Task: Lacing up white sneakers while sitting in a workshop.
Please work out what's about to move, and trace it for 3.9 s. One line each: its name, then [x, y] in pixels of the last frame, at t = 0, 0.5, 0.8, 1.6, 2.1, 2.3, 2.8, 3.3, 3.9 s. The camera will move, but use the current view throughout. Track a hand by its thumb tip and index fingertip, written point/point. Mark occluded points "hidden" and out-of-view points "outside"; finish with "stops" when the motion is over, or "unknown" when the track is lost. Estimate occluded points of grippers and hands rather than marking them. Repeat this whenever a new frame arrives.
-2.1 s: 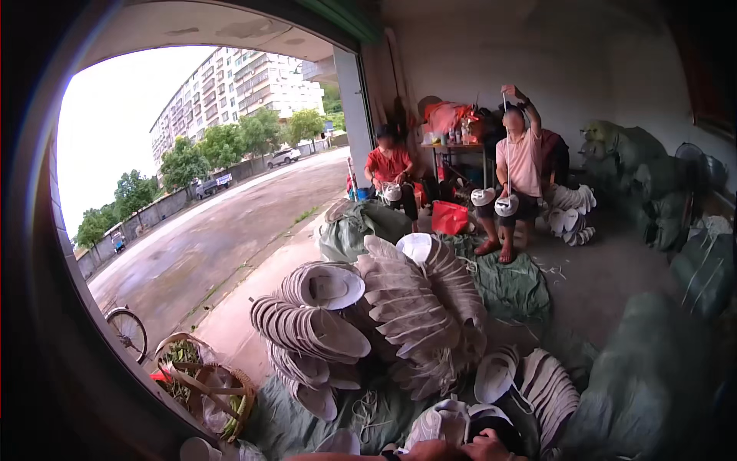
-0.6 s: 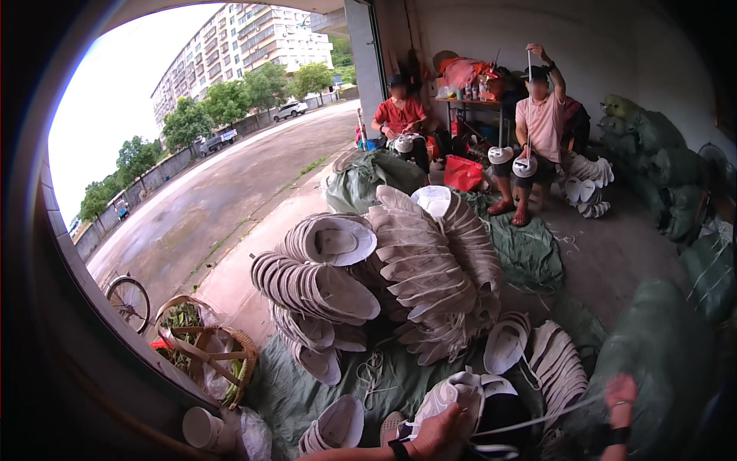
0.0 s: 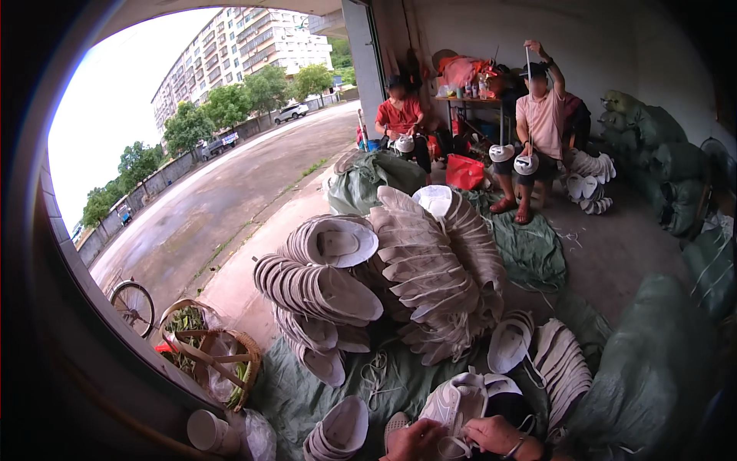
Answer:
white flat shoelace: [456, 444] [454, 449] [482, 440] [455, 441] [450, 435] [450, 438] [446, 433] [453, 436] [480, 446]
left hand: [438, 431]/[438, 424] [445, 444]/[444, 438] [437, 427]/[437, 424] [435, 441]/[433, 441] [439, 444]/[433, 443] [440, 439]/[433, 436] [444, 438]/[441, 424] [448, 440]/[456, 426] [443, 438]/[448, 427]
right hand: [467, 433]/[467, 438] [471, 447]/[474, 454] [502, 446]/[499, 455] [460, 421]/[454, 432] [454, 433]/[453, 444] [456, 435]/[454, 446] [446, 434]/[453, 440] [454, 434]/[457, 430] [473, 403]/[472, 403]

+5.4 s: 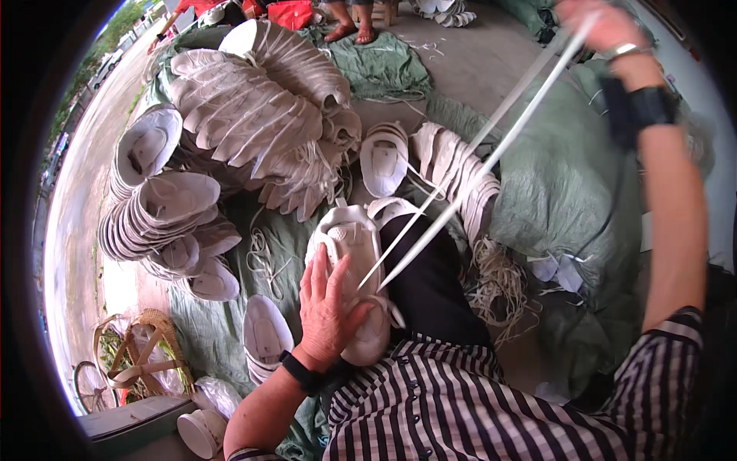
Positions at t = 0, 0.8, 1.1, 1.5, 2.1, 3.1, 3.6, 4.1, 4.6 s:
white sneaker upper: [351, 282] [324, 287] [338, 292] [336, 291] [334, 297] [323, 299] stops
white flat shoelace: [461, 196] [398, 242] [358, 274] [357, 285] [354, 295] [354, 292] [353, 291] [352, 272] [344, 258]
left hand: [363, 308]/[346, 257] [374, 261]/[375, 279] [336, 297]/[330, 295] [341, 323]/[330, 320] [333, 333]/[316, 326] [327, 327]/[322, 332] [333, 320]/[334, 308] [349, 332]/[345, 323] [352, 337]/[317, 318]
right hand: [620, 35]/[611, 33] [435, 155]/[411, 145] [372, 286]/[372, 298] [360, 300]/[365, 296] [377, 316]/[384, 320] [374, 310]/[386, 317] [371, 312]/[380, 319] [359, 240]/[372, 259] [345, 152]/[350, 174]

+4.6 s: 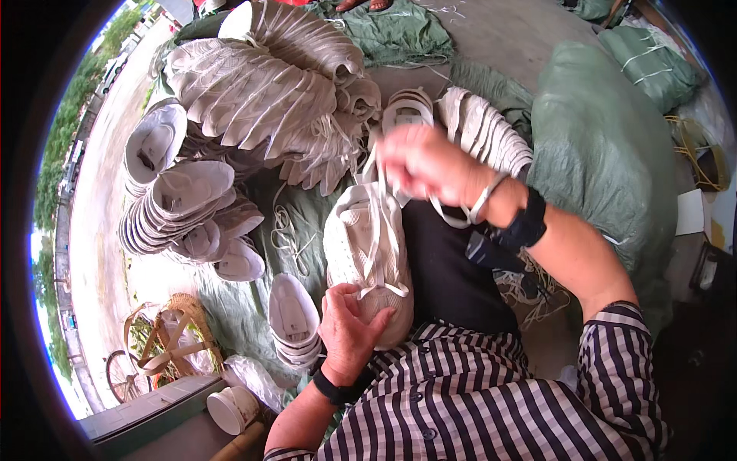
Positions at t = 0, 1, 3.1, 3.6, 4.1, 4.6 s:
white flat shoelace: [383, 236] [375, 261] [375, 290] [362, 287] [375, 281] [375, 286]
left hand: [387, 313]/[353, 289] [391, 315]/[372, 305] [143, 351]/[145, 348] [147, 357]/[153, 356] [229, 304]/[235, 299] [342, 290]/[349, 294]
right hand: [391, 113]/[396, 139] [340, 225]/[341, 219] [609, 228]/[605, 224] [417, 270]/[415, 267] [410, 268]/[417, 267] [401, 299]/[409, 289]

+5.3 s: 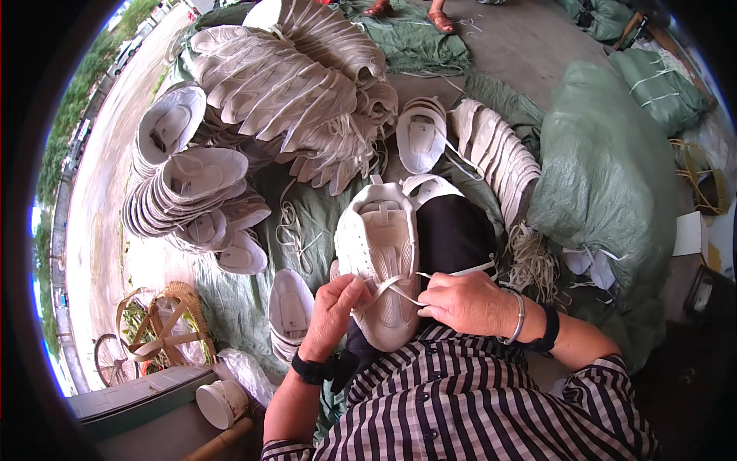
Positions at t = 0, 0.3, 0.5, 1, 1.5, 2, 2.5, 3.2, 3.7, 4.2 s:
white flat shoelace: [389, 285] [393, 284] [399, 283] [416, 288] [404, 282] [428, 289] [418, 284] [387, 272] [393, 272] [383, 273]
left hand: [362, 281]/[369, 301] [364, 280]/[365, 292] [371, 282]/[366, 285] [373, 272]/[386, 257] [401, 251]/[401, 245] [417, 264]/[407, 259] [396, 254]/[395, 248] [216, 241]/[215, 238] [229, 259]/[228, 255] [335, 288]/[337, 282]
right hand: [428, 310]/[428, 305] [434, 281]/[434, 277] [433, 275]/[425, 260] [423, 264]/[424, 262] [435, 272]/[422, 265] [431, 270]/[425, 258] [432, 276]/[429, 265] [497, 218]/[485, 225] [524, 199]/[516, 202] [426, 247]/[427, 258]

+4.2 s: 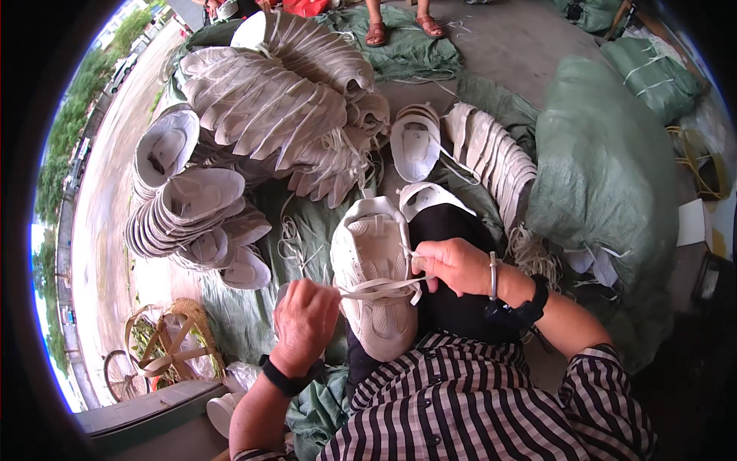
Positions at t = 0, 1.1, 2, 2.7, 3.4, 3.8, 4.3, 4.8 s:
white flat shoelace: [378, 287] [378, 285] [372, 284] [359, 280] [365, 284] [353, 285] [395, 284] [399, 282]
left hand: [332, 303]/[334, 297] [335, 287]/[335, 290] [325, 272]/[332, 271] [254, 259]/[258, 253] [246, 270]/[251, 267] [232, 273]/[236, 268] [270, 288]/[275, 285] [373, 292]/[371, 285]
right hand: [419, 260]/[420, 270] [404, 301]/[407, 296] [402, 300]/[407, 295] [408, 301]/[409, 304] [426, 282]/[418, 275] [407, 262]/[406, 267] [488, 246]/[483, 253] [423, 257]/[423, 253]

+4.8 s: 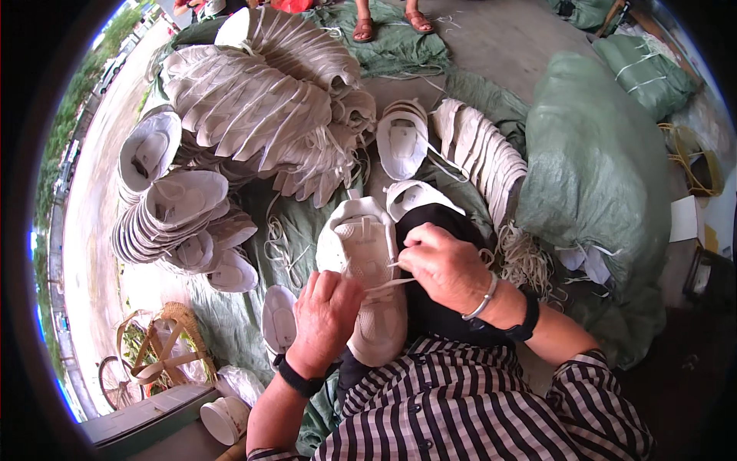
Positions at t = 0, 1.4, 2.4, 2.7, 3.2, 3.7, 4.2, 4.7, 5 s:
white flat shoelace: [386, 286] [371, 298] [385, 299] [362, 296] [355, 303] [374, 276] [388, 278] [388, 286] [394, 266]
left hand: [360, 297]/[358, 289] [341, 289]/[346, 297] [360, 274]/[376, 264] [367, 254]/[367, 249] [343, 241]/[355, 247] [327, 245]/[337, 246] [206, 293]/[206, 285] [362, 298]/[361, 291] [360, 291]/[352, 285]
right hand: [411, 260]/[411, 256] [409, 278]/[406, 279] [403, 271]/[399, 266] [395, 269]/[392, 265] [355, 274]/[358, 281] [418, 240]/[412, 258] [572, 179]/[570, 177] [408, 261]/[409, 262] [483, 206]/[480, 209]

